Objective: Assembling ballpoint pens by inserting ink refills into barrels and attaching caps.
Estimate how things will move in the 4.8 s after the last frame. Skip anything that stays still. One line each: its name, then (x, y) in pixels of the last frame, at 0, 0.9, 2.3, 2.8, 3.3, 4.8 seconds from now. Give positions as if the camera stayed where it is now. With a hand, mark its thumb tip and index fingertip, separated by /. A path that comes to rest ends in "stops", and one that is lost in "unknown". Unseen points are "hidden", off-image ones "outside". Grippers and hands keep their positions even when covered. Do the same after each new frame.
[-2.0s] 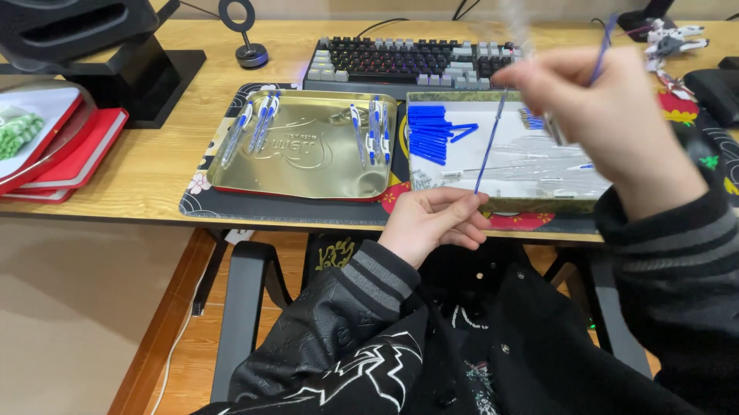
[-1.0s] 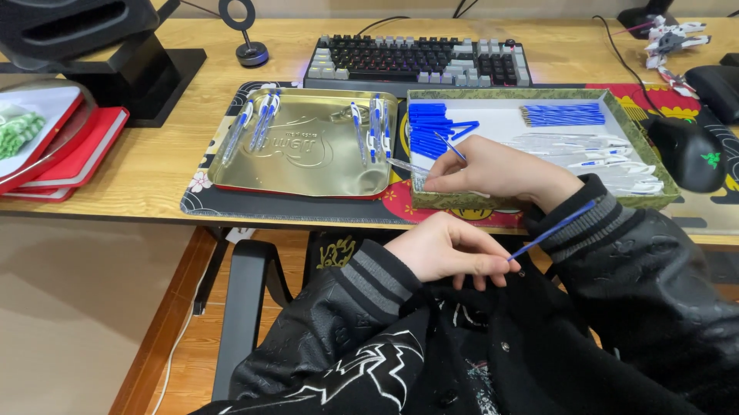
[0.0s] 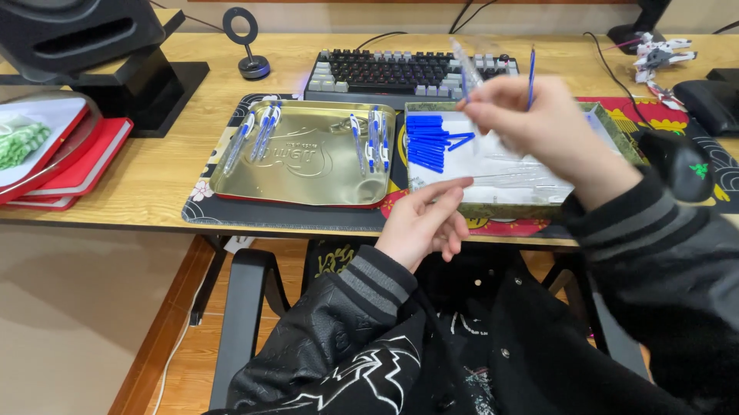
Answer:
blue ink refill: (531, 78) (573, 117) (677, 140) (673, 142) stops
blue ink refill: (468, 88) (547, 141) hidden hidden hidden hidden
black computer mouse: (681, 164) hidden (661, 151) (661, 149) (660, 151) (656, 151)
left hand: (460, 191)/(474, 181) (465, 201)/(484, 207) (379, 156)/(401, 153) outside outside (291, 159)/(272, 163)
right hand: (466, 110)/(462, 113) (559, 146)/(588, 144) (671, 135)/(675, 122) (649, 154)/(674, 128) (645, 153)/(670, 131) (645, 157)/(666, 133)

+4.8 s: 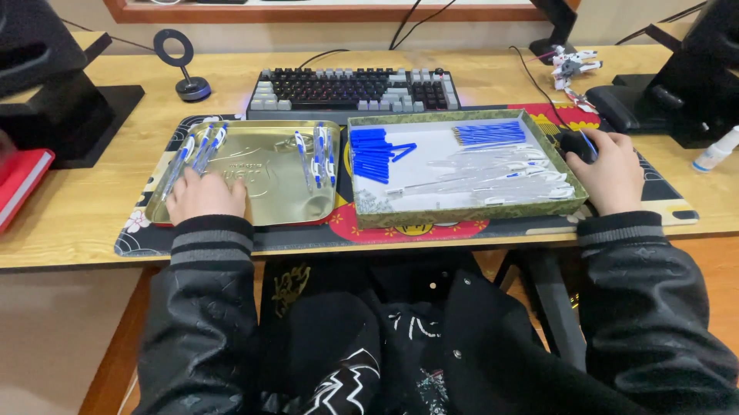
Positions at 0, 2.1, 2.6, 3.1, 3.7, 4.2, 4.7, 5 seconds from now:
blue and white ballpoint pen: (207, 153) hidden hidden hidden (415, 336) (426, 370) (402, 291) (435, 209)
blue pen cap: hidden hidden hidden hidden hidden hidden (420, 348) (504, 215)

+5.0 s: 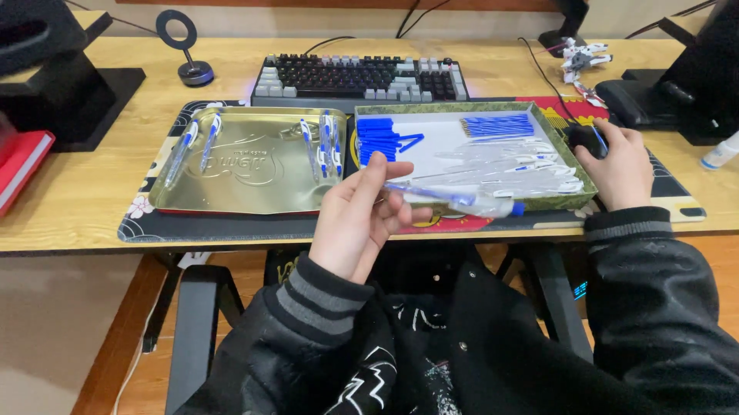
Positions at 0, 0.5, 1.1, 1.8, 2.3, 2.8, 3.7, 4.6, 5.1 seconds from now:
blue and white ballpoint pen: (450, 199) (431, 179) (438, 190) (451, 200) (451, 204) (453, 205) (456, 209) (464, 220) (466, 220)
blue pen cap: (517, 209) (425, 110) (459, 137) (478, 155) (480, 156) (486, 161) (488, 168) (501, 180) (503, 183)
left hand: (378, 158)/(412, 172) (443, 216)/(446, 167) (437, 199)/(466, 190) (451, 207)/(474, 210) (448, 212)/(447, 239) (446, 207)/(477, 213) (447, 204)/(482, 221) (457, 216)/(488, 232) (458, 217)/(491, 234)
right hand: (578, 148)/(597, 122) (578, 147)/(594, 126) (578, 147)/(595, 127) (578, 147)/(594, 127) (578, 146)/(595, 127) (578, 148)/(594, 127) (577, 146)/(594, 126) (571, 151)/(584, 124) (557, 156)/(570, 126)

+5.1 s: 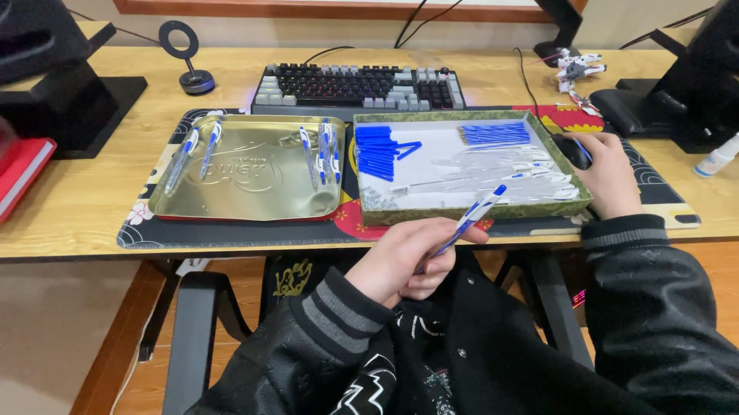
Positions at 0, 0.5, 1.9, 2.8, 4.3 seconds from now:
blue ink refill: (583, 151) (583, 150) (595, 149) (597, 149) (609, 152)
blue and white ballpoint pen: (464, 227) (462, 231) (457, 235) (459, 242) (453, 232)
black computer mouse: (574, 153) (573, 153) (584, 154) (584, 154) (596, 158)
blue pen cap: (500, 190) (500, 189) (485, 187) (489, 193) (482, 186)
left hand: (456, 224)/(488, 241) (457, 226)/(485, 241) (464, 237)/(468, 239) (468, 243)/(471, 242) (459, 226)/(472, 237)
right hand: (554, 164)/(566, 135) (554, 163)/(566, 134) (575, 154)/(598, 133) (578, 156)/(593, 132) (588, 154)/(608, 138)

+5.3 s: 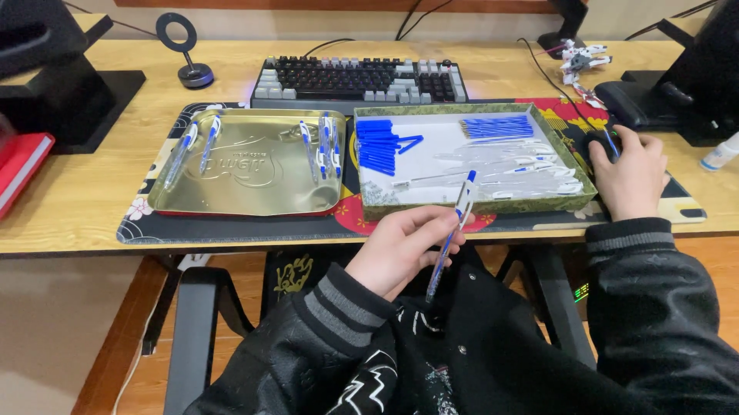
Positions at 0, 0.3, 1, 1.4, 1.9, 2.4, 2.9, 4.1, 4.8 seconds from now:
blue ink refill: (613, 144) (633, 139) (493, 201) (495, 204) (493, 185) (486, 151) (518, 127) (374, 143) (383, 154)
blue and white ballpoint pen: (450, 236) (447, 234) (418, 205) (426, 211) (428, 208) (435, 227) (452, 262) stops
blue pen cap: (471, 176) (441, 165) hidden hidden (409, 156) (438, 174) (475, 176) (380, 166) hidden
left hand: (453, 217)/(469, 224) (443, 207)/(459, 209) (405, 184)/(412, 175) (412, 187)/(416, 181) (429, 198)/(422, 183) (444, 215)/(437, 204) (458, 247)/(466, 243) (461, 250)/(467, 244) (462, 252)/(471, 248)
right hand: (596, 142)/(617, 128) (635, 132)/(636, 127) (439, 178)/(426, 191) (436, 180)/(420, 192) (447, 171)/(431, 188) (463, 160)/(437, 155) (484, 133)/(470, 145) (387, 160)/(383, 157) (404, 156)/(400, 154)

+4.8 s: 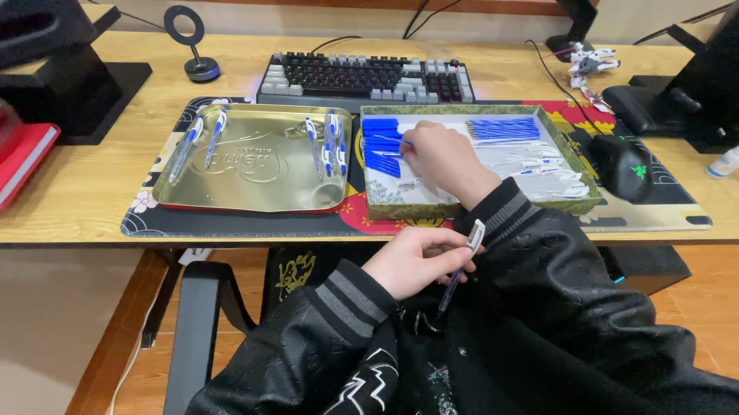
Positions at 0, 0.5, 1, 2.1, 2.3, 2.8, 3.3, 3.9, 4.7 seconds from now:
blue ink refill: (390, 153) (415, 143) (381, 153) (627, 150) (625, 149) (614, 156) (627, 151) (626, 150) (576, 166)
blue and white ballpoint pen: (461, 266) (457, 264) (459, 265) (450, 252) (448, 251) (448, 254) (449, 256) (452, 265) (454, 230)
black computer mouse: (621, 166) (621, 166) (621, 166) (614, 159) (611, 159) (606, 158) (626, 158) (629, 157) (644, 168)
left hand: (469, 253)/(478, 250) (466, 249)/(473, 248) (467, 251)/(475, 249) (455, 231)/(464, 215) (455, 232)/(464, 215) (455, 232)/(465, 218) (455, 235)/(466, 221) (455, 227)/(465, 227) (411, 191)/(418, 179)
right hand: (411, 155)/(407, 153) (435, 149)/(432, 150) (399, 156)/(396, 154) (622, 147)/(627, 134) (616, 143)/(625, 134) (598, 160)/(619, 134) (618, 157)/(642, 138) (623, 148)/(649, 133) (536, 151)/(534, 191)

